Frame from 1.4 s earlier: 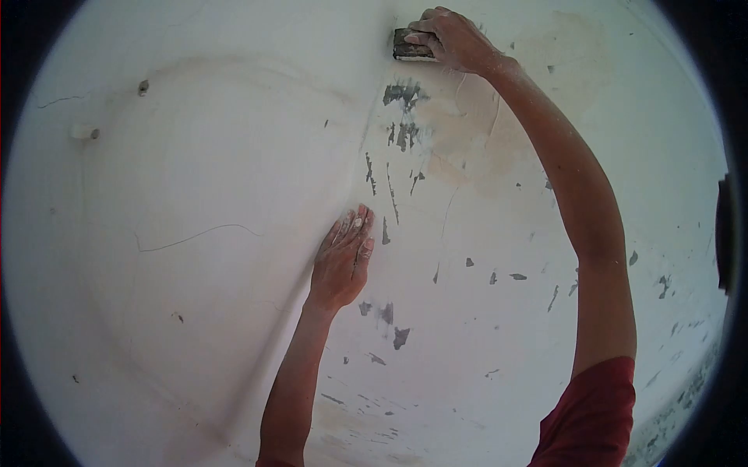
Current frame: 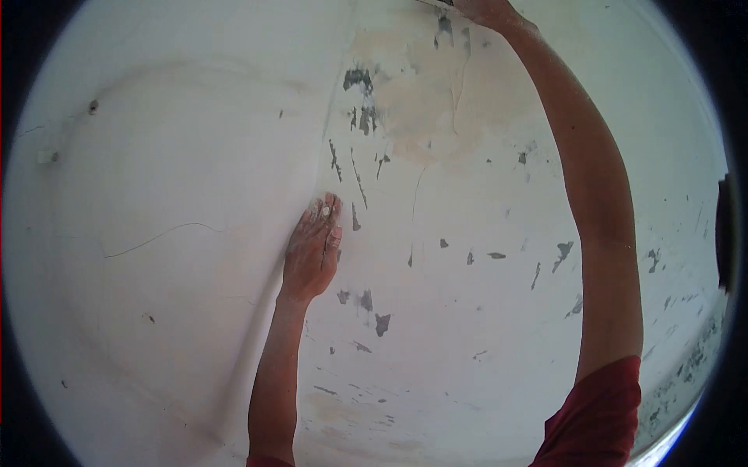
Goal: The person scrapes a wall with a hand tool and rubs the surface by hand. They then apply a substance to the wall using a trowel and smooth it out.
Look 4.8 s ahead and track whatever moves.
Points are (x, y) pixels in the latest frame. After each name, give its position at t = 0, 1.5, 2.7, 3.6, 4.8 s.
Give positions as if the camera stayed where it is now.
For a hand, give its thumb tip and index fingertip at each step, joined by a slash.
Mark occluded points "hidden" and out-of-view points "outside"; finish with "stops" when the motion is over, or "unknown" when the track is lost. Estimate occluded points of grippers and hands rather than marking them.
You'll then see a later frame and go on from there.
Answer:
rectangular plastering trowel: (446, 2) (388, 59) outside (396, 210) (418, 254)
right hand: outside (396, 50)/(400, 44) outside (385, 219)/(388, 202) (416, 236)/(414, 235)

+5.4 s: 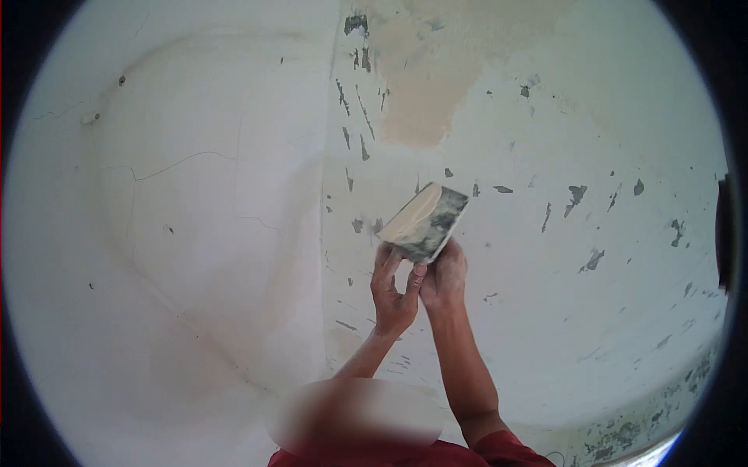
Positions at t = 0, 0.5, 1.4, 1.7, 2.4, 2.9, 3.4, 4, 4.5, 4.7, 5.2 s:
rectangular plastering trowel: (423, 222) (384, 170) (480, 108) (437, 91) (468, 92) (429, 40) (468, 107) (387, 95) (459, 136) (427, 133) (441, 115)
left hand: (424, 265)/(409, 240) (366, 166)/(372, 158) (484, 94)/(465, 99) (438, 65)/(426, 85) (466, 67)/(449, 80) (437, 19)/(420, 20) (469, 99)/(456, 91) (384, 74)/(374, 82) (454, 125)/(442, 132) (414, 112)/(415, 132) (442, 106)/(430, 106)
right hand: (441, 231)/(428, 220) (434, 239)/(424, 236) (573, 242)/(576, 233) (573, 246)/(576, 238) (567, 243)/(569, 236) stops

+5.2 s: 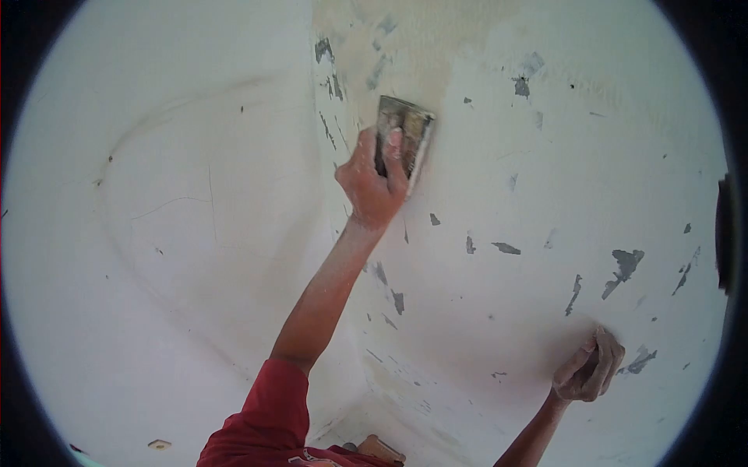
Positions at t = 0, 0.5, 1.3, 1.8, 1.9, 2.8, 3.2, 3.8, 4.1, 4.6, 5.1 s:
rectangular plastering trowel: (401, 144) (324, 128) (414, 191) (346, 41) (373, 37) (332, 19) (384, 41) (396, 215) (360, 193) (444, 234) (339, 129)
left hand: (394, 132)/(388, 134) (307, 108)/(312, 117) (409, 191)/(399, 178) (334, 32)/(326, 33) (371, 27)/(357, 26) outside/(317, 7) (384, 22)/(373, 25) (393, 221)/(388, 204) (345, 178)/(350, 180) (440, 234)/(431, 225) (323, 111)/(325, 116)

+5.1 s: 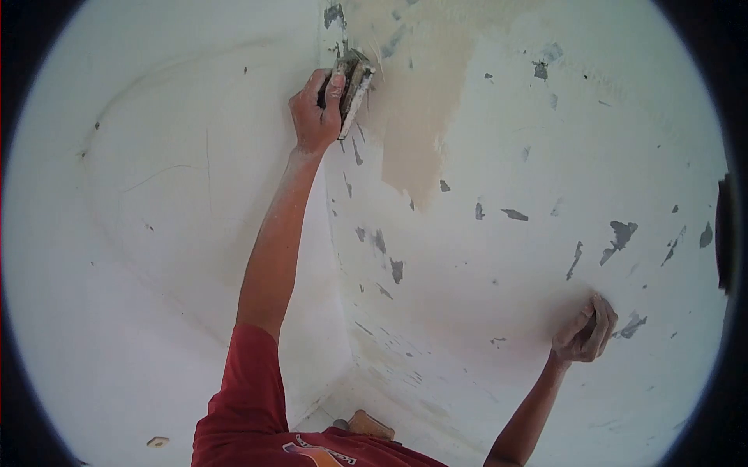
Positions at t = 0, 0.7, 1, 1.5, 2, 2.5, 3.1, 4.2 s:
rectangular plastering trowel: (351, 93) (409, 158) (432, 204) (393, 140) (412, 191) (372, 95) (427, 177) (416, 222)
left hand: (337, 74)/(336, 80) (406, 158)/(395, 144) (435, 207)/(423, 190) (386, 131)/(377, 130) (398, 177)/(396, 174) (359, 83)/(355, 82) (425, 181)/(413, 165) (403, 213)/(404, 207)

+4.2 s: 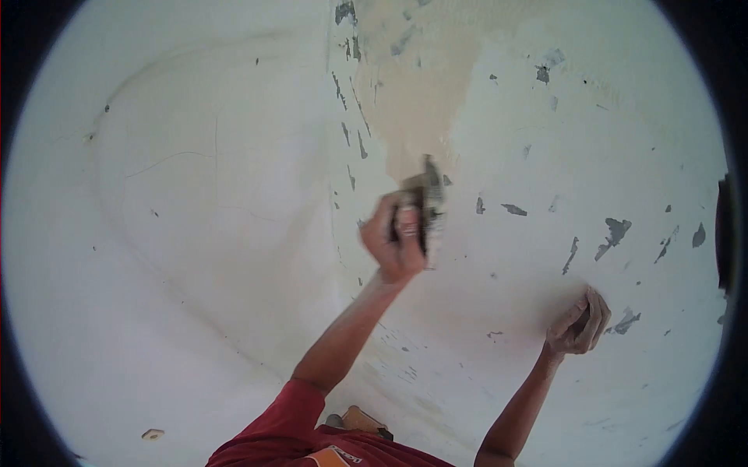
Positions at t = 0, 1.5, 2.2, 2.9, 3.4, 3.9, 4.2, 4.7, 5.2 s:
rectangular plastering trowel: (422, 212) (400, 179) (414, 209) (427, 193) (414, 220) (482, 158) (503, 207) (458, 133) (504, 219)
left hand: (410, 203)/(410, 198) (399, 171)/(387, 169) (400, 216)/(389, 195) (421, 195)/(415, 178) (403, 218)/(397, 214) (483, 168)/(468, 146) (503, 221)/(497, 195) (456, 125)/(443, 122) (505, 230)/(499, 207)

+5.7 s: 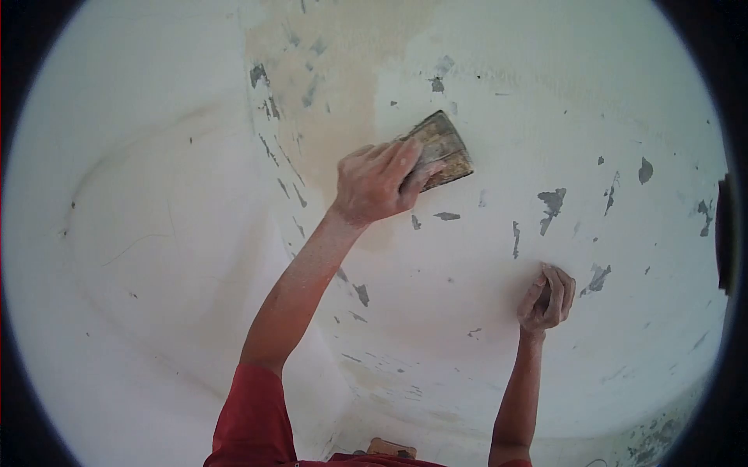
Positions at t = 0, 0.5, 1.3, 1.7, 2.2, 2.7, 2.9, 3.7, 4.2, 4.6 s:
rectangular plastering trowel: (429, 155) (421, 225) (443, 224) (292, 162) (281, 80) (329, 108) (354, 129) (303, 139) (372, 190) (317, 214)
left hand: (430, 163)/(416, 145) (420, 236)/(409, 215) (448, 240)/(443, 220) (276, 151)/(280, 161) (270, 62)/(263, 75) (320, 101)/(312, 103) (355, 131)/(338, 124) (291, 128)/(289, 134) (372, 195)/(355, 185) (310, 211)/(307, 211)

